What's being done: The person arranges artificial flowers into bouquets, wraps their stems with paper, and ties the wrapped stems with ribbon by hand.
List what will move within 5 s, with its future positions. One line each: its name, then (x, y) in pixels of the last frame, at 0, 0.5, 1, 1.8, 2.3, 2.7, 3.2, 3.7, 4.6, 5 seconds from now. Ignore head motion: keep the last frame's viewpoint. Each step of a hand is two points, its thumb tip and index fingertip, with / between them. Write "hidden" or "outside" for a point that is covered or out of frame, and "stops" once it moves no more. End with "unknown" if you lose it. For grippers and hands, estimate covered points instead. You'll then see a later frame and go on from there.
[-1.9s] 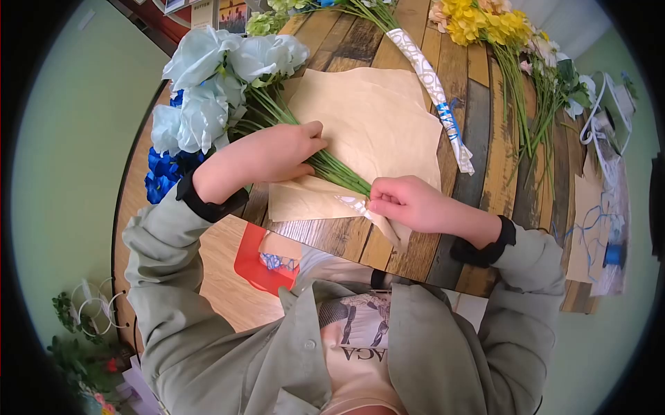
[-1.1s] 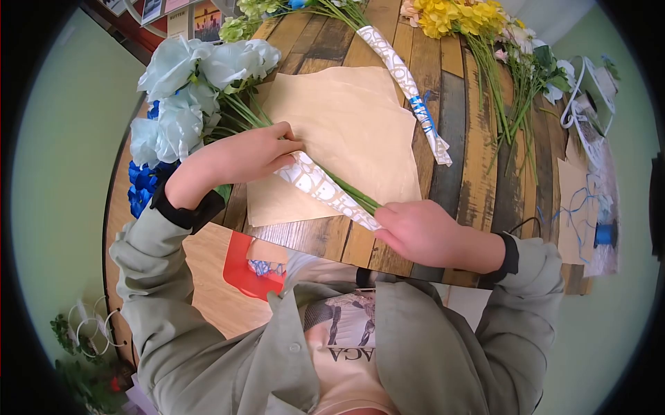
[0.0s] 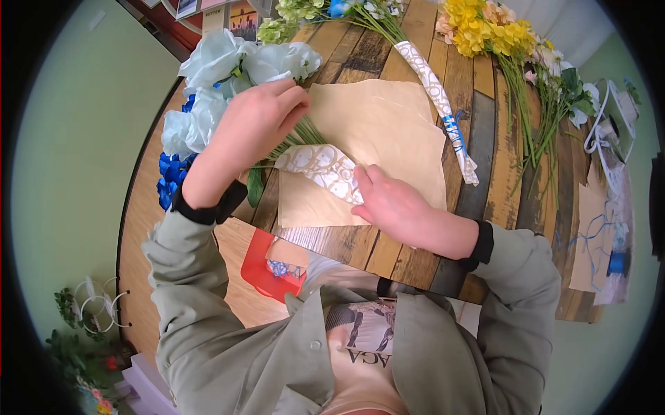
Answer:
bouquet of pale blue roses and dark blue hydrangeas: (260, 127) (265, 124) (265, 120) (264, 115) (259, 108) (248, 105) (242, 108) (242, 105) (249, 111) (249, 110)
left hand: (303, 118)/(301, 106) (300, 177)/(319, 150) (304, 168)/(328, 140) (301, 169)/(326, 143) (300, 162)/(311, 140) (301, 146)/(302, 135) (295, 151)/(298, 145) (278, 167)/(276, 134) (312, 141)/(321, 139) (318, 144)/(327, 137)
right hand: (359, 211)/(360, 170) (359, 212)/(367, 170) (359, 213)/(365, 171) (359, 213)/(364, 177) (365, 193)/(363, 180) (358, 186)/(360, 173) (324, 178)/(328, 164) (319, 172)/(328, 158) (373, 124)/(384, 88) (421, 118)/(409, 114)

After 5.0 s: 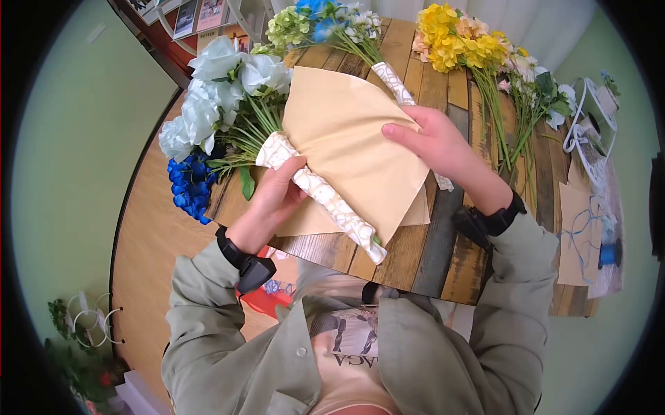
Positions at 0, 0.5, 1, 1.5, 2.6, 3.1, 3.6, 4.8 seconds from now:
bouquet of pale blue roses and dark blue hydrangeas: (241, 129) (249, 125) (253, 125) (247, 117) (256, 106) (255, 107) (251, 107) (256, 120)
white and tan patterned wrapping paper: (341, 164) (331, 178) (322, 198) (313, 201) (304, 195) (322, 177) (321, 187) (333, 196)
left hand: (301, 159)/(309, 153) (307, 148)/(313, 141) (294, 144)/(309, 155) (288, 162)/(270, 141) (252, 160)/(237, 126) (313, 166)/(319, 153) (314, 177)/(316, 164) (335, 208)/(334, 197)
right hand: (384, 129)/(376, 127) (381, 104)/(366, 120) (319, 222)/(313, 218) (320, 222)/(313, 209) (331, 206)/(320, 203) (353, 147)/(347, 177) (345, 162)/(338, 171) (363, 156)/(356, 160)

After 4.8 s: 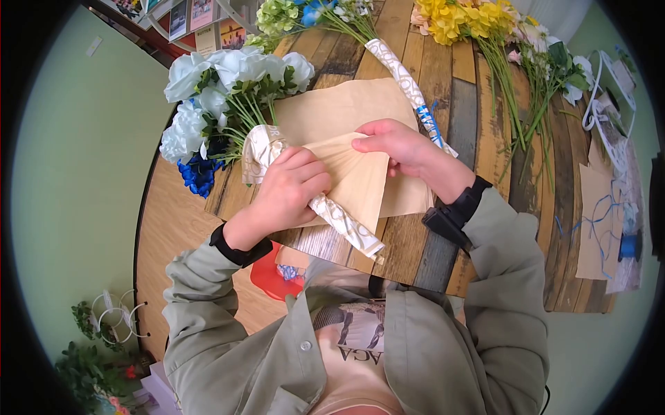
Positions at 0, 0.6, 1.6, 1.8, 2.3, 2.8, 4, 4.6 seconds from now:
bouquet of pale blue roses and dark blue hydrangeas: (233, 117) (236, 113) (230, 113) (231, 109) (227, 110) (225, 110) (158, 10) outside
white and tan patterned wrapping paper: (322, 187) (332, 179) (314, 171) (314, 170) (316, 167) (315, 166) (314, 103) (320, 78)
left hand: (325, 199)/(321, 189) (322, 209)/(332, 188) (283, 173)/(292, 155) (248, 150)/(234, 144) (252, 157)/(257, 160) (258, 158)/(259, 162) (175, 37)/outside outside
right hand: (352, 142)/(348, 146) (346, 136)/(340, 135) (322, 180)/(317, 188) (326, 175)/(320, 183) (327, 170)/(325, 186) (325, 170)/(323, 186) (345, 147)/(340, 130) (358, 134)/(351, 111)

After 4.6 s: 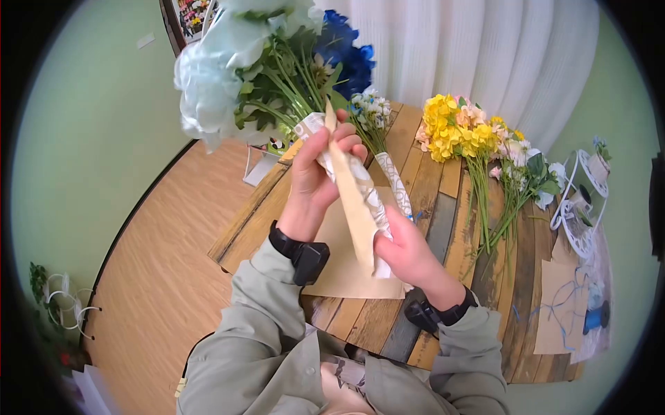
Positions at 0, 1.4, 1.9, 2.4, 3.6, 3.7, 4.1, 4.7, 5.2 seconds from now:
bouquet of pale blue roses and dark blue hydrangeas: (286, 88) (300, 80) (304, 79) (304, 79) (315, 125) (321, 120) (324, 155) (324, 162) (327, 163)
white and tan patterned wrapping paper: (351, 192) (379, 183) (377, 172) (379, 174) (373, 201) (375, 198) (367, 219) (369, 238) (372, 236)
left hand: (330, 125)/(350, 112) (340, 153)/(362, 128) (335, 146)/(318, 144) (325, 137)/(331, 140) (344, 179)/(344, 178) (330, 185)/(332, 185) (363, 210)/(375, 216) (363, 227)/(370, 222) (359, 231)/(362, 235)
right hand: (365, 233)/(362, 216) (395, 215)/(409, 198) (400, 211)/(415, 195) (404, 210)/(420, 196) (386, 220)/(395, 206) (388, 219)/(399, 205) (373, 251)/(390, 240) (382, 237)/(392, 240) (387, 238)/(390, 227)

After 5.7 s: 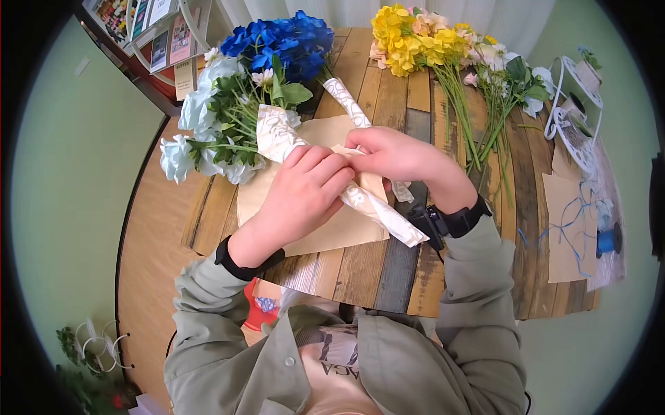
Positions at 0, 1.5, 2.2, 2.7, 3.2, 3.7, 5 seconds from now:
bouquet of pale blue roses and dark blue hydrangeas: (253, 104) (245, 114) (248, 110) (259, 108) (258, 112) (258, 116) (261, 121)
white and tan patterned wrapping paper: (332, 174) (332, 175) (335, 182) (345, 189) (338, 189) (337, 188) (339, 195)
left hand: (336, 194)/(347, 175) (334, 183)/(332, 164) (323, 181)/(330, 174) (352, 218)/(345, 199) (342, 201)/(357, 185) (355, 190)/(360, 179) (353, 224)/(363, 209)
right hand: (353, 163)/(350, 159) (337, 172)/(345, 159) (364, 215)/(355, 179) (371, 222)/(370, 192) (362, 218)/(362, 216) (364, 193)/(363, 206) (375, 186)/(383, 191)

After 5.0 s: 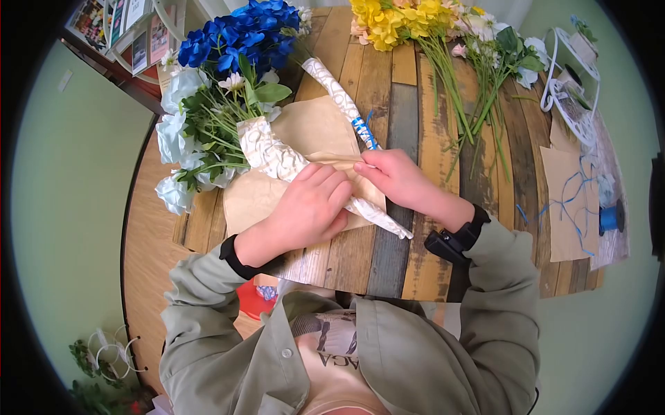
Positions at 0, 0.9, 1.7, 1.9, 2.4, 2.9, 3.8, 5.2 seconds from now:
bouquet of pale blue roses and dark blue hydrangeas: (231, 112) (228, 114) (230, 114) (233, 116) (244, 116) (260, 109) (235, 116) (226, 127)
white and tan patterned wrapping paper: (320, 181) (315, 184) (319, 193) (321, 195) (335, 191) (349, 193) (342, 178) (336, 169)
length of blue ribbon: (565, 201) (565, 201) (565, 201) (565, 201) (565, 201) (565, 201) (584, 145) (427, 229)
left hand: (337, 210)/(345, 194) (310, 182)/(322, 174) (329, 210)/(332, 196) (328, 213)/(334, 197) (331, 209)/(342, 188) (352, 210)/(361, 191) (345, 196)/(357, 167) (350, 188)/(354, 162)
right hand: (357, 167)/(368, 173) (348, 213)/(348, 186) (347, 217)/(359, 193) (346, 228)/(358, 212) (353, 223)/(359, 201) (477, 193)/(479, 189) (626, 114)/(618, 110) (331, 230)/(331, 233)

